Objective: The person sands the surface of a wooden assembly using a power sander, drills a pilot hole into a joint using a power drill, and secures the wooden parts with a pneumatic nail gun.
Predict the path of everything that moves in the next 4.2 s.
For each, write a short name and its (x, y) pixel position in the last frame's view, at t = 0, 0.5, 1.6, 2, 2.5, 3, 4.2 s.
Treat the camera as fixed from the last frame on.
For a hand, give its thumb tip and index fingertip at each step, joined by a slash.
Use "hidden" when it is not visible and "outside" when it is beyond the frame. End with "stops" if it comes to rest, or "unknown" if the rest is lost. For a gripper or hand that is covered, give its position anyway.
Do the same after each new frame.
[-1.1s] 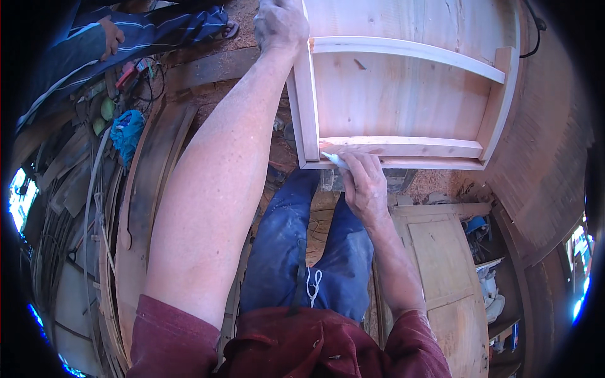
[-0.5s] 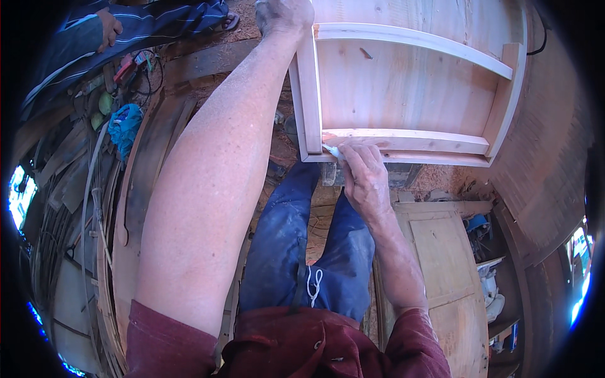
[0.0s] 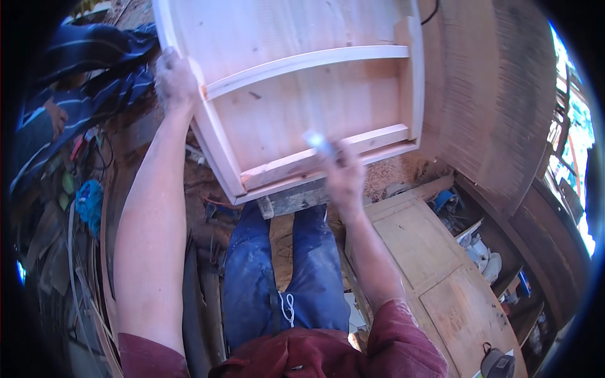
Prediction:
small white glue bottle: (320, 144) (414, 77) (419, 102) (404, 162) (406, 153) (405, 154) outside
left hand: (170, 48)/(172, 55) (168, 49)/(174, 55) (168, 51)/(175, 57) (167, 50)/(173, 58) (167, 49)/(166, 55) (167, 49)/(171, 55) outside
right hand: (323, 154)/(326, 141) (412, 74)/(420, 72) (418, 101)/(424, 99) (403, 161)/(410, 158) (406, 150)/(411, 146) (405, 154)/(409, 151) outside

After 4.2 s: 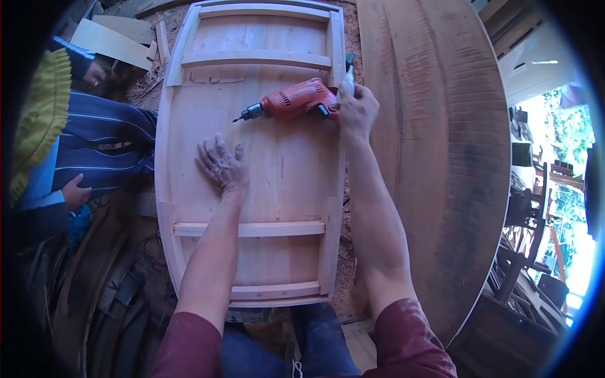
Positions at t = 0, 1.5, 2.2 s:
small white glue bottle: (348, 83) (325, 79) (321, 30)
right hand: (345, 82)/(345, 85) (326, 71)/(331, 78) (322, 24)/(330, 27)

